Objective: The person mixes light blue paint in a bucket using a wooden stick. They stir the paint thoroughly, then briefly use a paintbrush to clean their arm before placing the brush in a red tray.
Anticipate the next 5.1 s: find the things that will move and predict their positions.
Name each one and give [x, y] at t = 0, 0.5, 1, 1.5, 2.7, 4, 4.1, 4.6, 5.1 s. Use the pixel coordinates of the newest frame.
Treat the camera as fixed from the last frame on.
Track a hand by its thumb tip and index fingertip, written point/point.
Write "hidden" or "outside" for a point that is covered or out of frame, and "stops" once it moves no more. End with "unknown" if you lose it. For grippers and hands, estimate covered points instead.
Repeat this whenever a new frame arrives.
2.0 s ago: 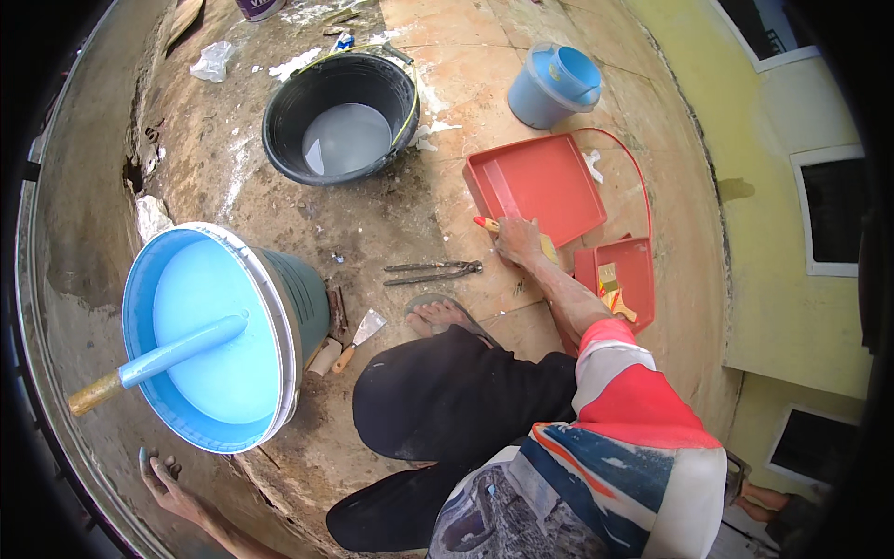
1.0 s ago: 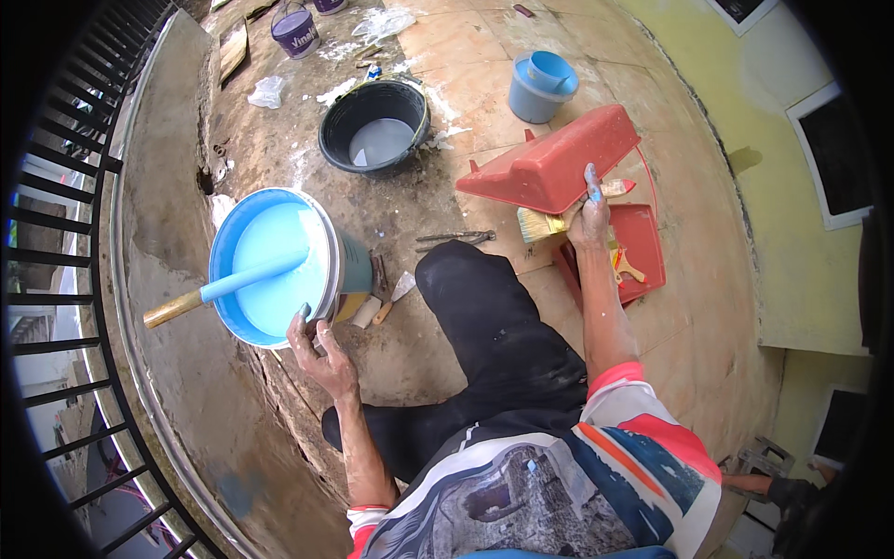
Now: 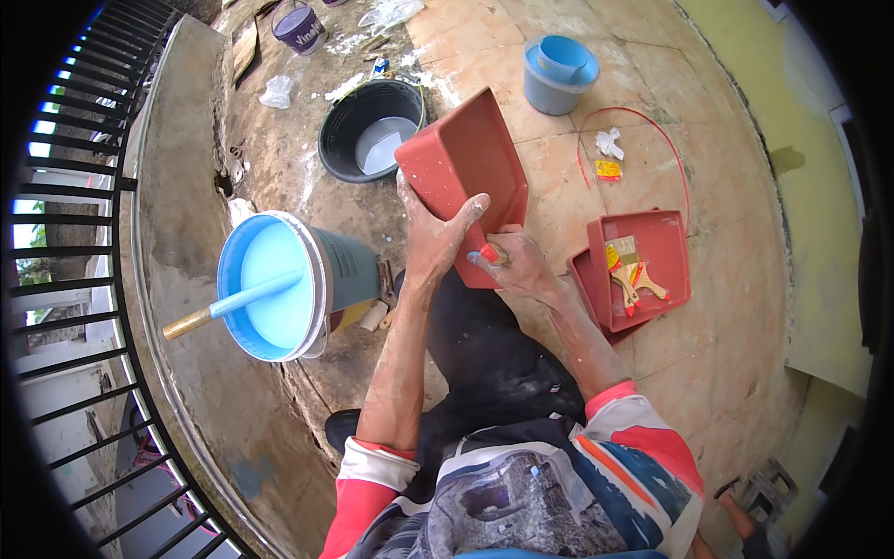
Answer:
large red paint tray: [468, 175] [448, 176] [460, 147] [529, 122] [578, 158] [483, 179] stops
wide paintbrush with red-tipped handle: [494, 256] [588, 240] [635, 159] hidden [650, 255] [540, 221] [537, 191] [545, 157] [545, 162]
metal pincers: [461, 247] [461, 247] [461, 247] [461, 247] [461, 247] [463, 253] [462, 257] [419, 314] [412, 327]
left hand: [472, 200]/[414, 171] [380, 251]/[345, 209] [316, 238]/[306, 207] [316, 218]/[325, 192] [440, 164]/[460, 160] [452, 270]/[451, 251] [451, 277]/[449, 264] [426, 349]/[406, 334] [412, 377]/[405, 379]
right hand: [477, 259]/[486, 252] [577, 206]/[567, 202] [595, 128]/[603, 101] [652, 201]/[655, 184] [655, 202]/[656, 188] [553, 204]/[555, 208] [575, 177]/[571, 181] [580, 152]/[583, 162] [594, 149]/[610, 145]

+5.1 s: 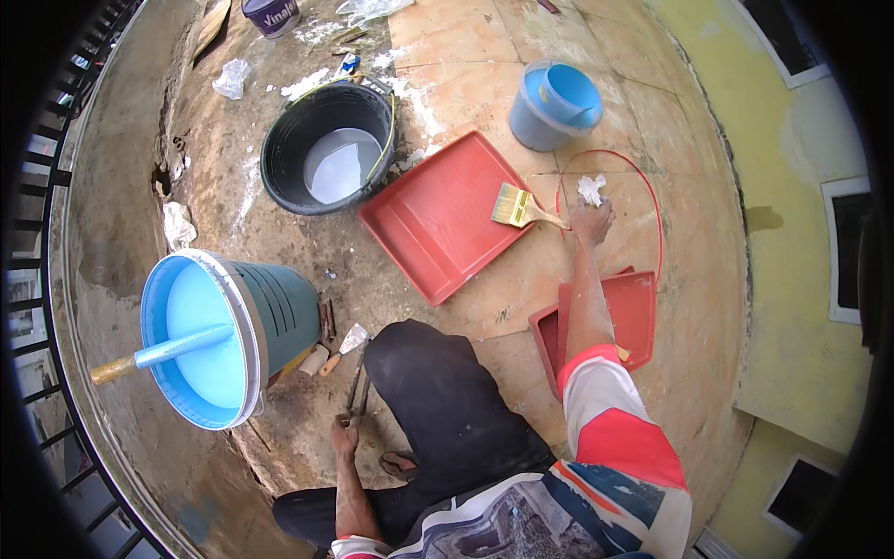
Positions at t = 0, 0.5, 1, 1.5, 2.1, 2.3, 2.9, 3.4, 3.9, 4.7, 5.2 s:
blue plastic dipper: [567, 92] [577, 91] [577, 91] [581, 90] [595, 62] [600, 63] [615, 61] [629, 47] [623, 49] [592, 72] [591, 75]
left hand: [355, 417]/[347, 416] [351, 421]/[345, 418] [337, 434]/[328, 428] [340, 436]/[326, 420] [317, 454]/[303, 440] [316, 451]/[301, 436] [270, 450]/[259, 439] [226, 448]/[226, 437] [213, 425]/[219, 410] stops
right hand: [583, 196]/[601, 195] [577, 118]/[587, 105] [583, 124]/[586, 112] [570, 110]/[579, 99] [608, 74]/[611, 78] [621, 69]/[619, 75] [650, 71]/[645, 77] [667, 62]/[659, 65] [655, 64]/[647, 69] [618, 81]/[614, 87] [611, 86]/[608, 93]

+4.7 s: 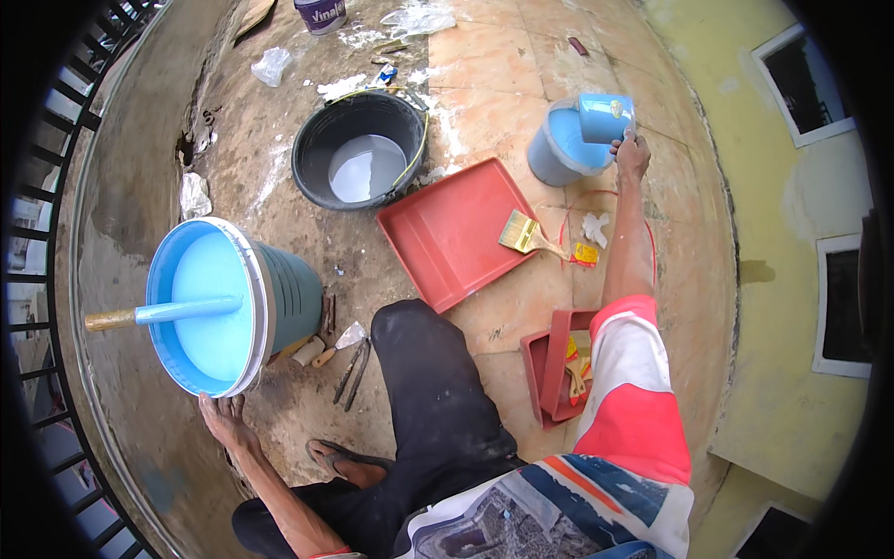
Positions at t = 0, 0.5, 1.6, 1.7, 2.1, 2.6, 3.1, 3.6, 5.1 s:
blue plastic dipper: [605, 117] [604, 120] [594, 121] [593, 120] [582, 128] [478, 212] [466, 211] [441, 224] [458, 225]
left hand: [200, 396]/[203, 387] [202, 397]/[201, 389] [202, 398]/[201, 390] [202, 398]/[201, 391] [203, 395]/[202, 386] [207, 387]/[205, 380] [219, 375]/[213, 371] stops
right hand: [627, 128]/[623, 132] [620, 131]/[616, 138] [610, 134]/[608, 141] [605, 133]/[606, 138] [582, 163]/[586, 152] [496, 250]/[497, 238] [489, 235]/[486, 236] [475, 243]/[465, 248] [486, 241]/[477, 248]

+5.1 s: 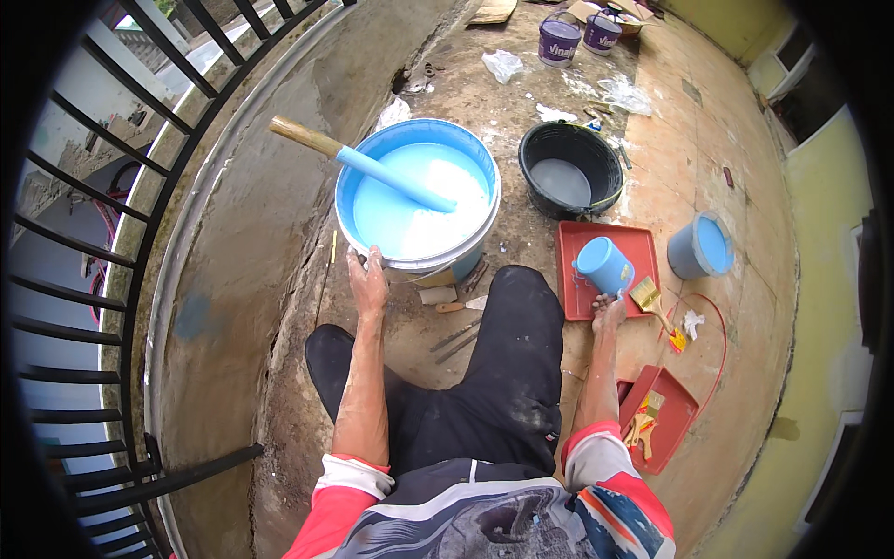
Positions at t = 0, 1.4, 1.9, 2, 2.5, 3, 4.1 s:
blue plastic dipper: [605, 266] [597, 265] [613, 276] [616, 270] [625, 270] [610, 266] [410, 174]
paint-coated wooden stirring stick: [362, 164] [362, 164] [362, 164] [362, 164] [356, 151] [353, 151] [340, 186]
left hand: [371, 248]/[353, 248] [351, 257]/[342, 252] [367, 247]/[342, 249] [347, 212]/[323, 225] [293, 119]/[290, 121] [324, 147]/[297, 122] [348, 191]/[331, 169]
right hand: [619, 288]/[609, 291] [617, 290]/[607, 291] [630, 285]/[628, 292] [631, 287]/[630, 293] [639, 285]/[637, 292] [625, 284]/[628, 287] [440, 178]/[428, 164]

